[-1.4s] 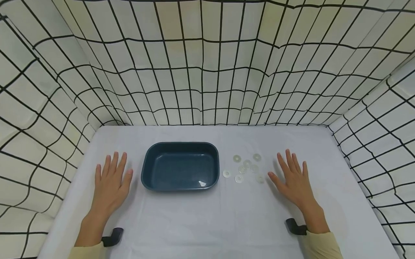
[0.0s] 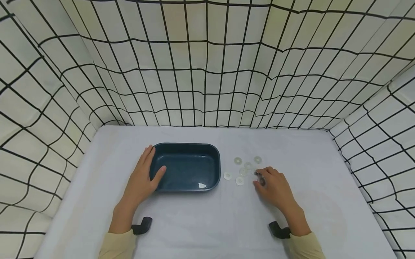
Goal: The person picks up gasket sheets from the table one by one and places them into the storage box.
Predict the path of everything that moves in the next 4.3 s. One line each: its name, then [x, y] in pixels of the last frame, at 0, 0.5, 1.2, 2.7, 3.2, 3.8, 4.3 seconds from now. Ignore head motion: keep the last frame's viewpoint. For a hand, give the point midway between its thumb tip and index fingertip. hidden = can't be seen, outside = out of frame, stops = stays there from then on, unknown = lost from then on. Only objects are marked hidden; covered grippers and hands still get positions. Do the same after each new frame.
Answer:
small metal washer gasket: [262, 182] [262, 182] [260, 181] [249, 175] [237, 166] [220, 160] [209, 159]
right hand: [248, 177] [252, 181] [255, 183] [241, 177] [228, 168] [212, 161] [200, 160]

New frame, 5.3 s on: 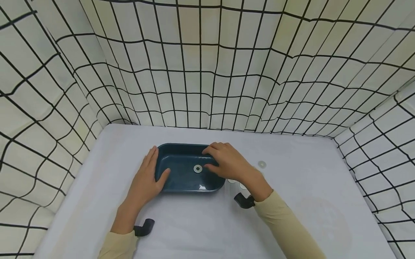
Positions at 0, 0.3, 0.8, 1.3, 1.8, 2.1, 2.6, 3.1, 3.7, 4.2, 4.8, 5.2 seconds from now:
small metal washer gasket: [243, 186] [243, 186] [243, 186] [243, 186] [243, 186] [244, 185] [245, 187] [246, 187] [245, 185] [242, 178] [237, 172] [229, 168]
right hand: [197, 160] [210, 161] [226, 171] [234, 182] [235, 185] [236, 185] [239, 189] [237, 188] [236, 183] [234, 178] [229, 172] [221, 169]

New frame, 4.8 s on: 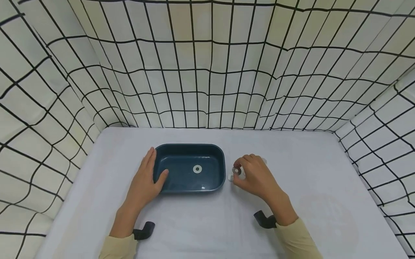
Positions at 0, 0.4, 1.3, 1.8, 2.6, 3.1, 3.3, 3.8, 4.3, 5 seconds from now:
small metal washer gasket: [237, 170] [228, 167] [213, 158] [209, 155] [210, 163] stops
right hand: [228, 170] [220, 168] [204, 158] [200, 155] [210, 154] [219, 162] [221, 168] [225, 177] stops

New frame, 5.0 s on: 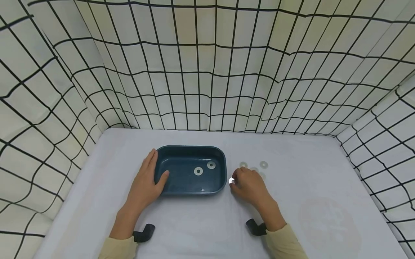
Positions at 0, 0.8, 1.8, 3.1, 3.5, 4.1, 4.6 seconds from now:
small metal washer gasket: [231, 181] [232, 183] [235, 179] [224, 169] [216, 166] [211, 168] [209, 182]
right hand: [225, 181] [226, 183] [227, 178] [216, 170] [208, 166] [204, 168] [208, 166]

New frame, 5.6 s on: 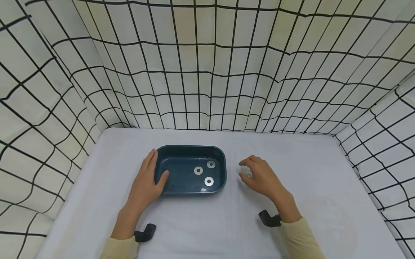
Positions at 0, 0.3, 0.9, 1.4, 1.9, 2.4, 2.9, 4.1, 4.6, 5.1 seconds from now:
small metal washer gasket: hidden [249, 176] [249, 176] [249, 176] [249, 176] [249, 178] [248, 179] [243, 172] [236, 168] [228, 165]
right hand: [231, 169] [236, 173] [238, 176] [239, 177] [241, 178] [242, 180] [240, 180] [234, 172] [227, 169] [221, 165]

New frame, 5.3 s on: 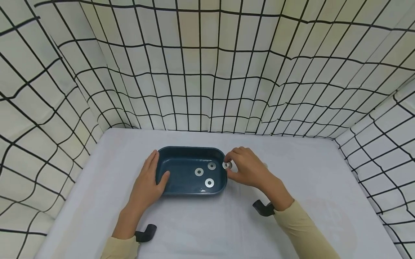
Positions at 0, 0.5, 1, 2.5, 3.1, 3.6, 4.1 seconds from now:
small metal washer gasket: [227, 165] [218, 165] [213, 164] [211, 174] stops
right hand: [219, 166] [211, 165] [206, 164] [240, 165] [248, 172] [252, 174] [254, 175]

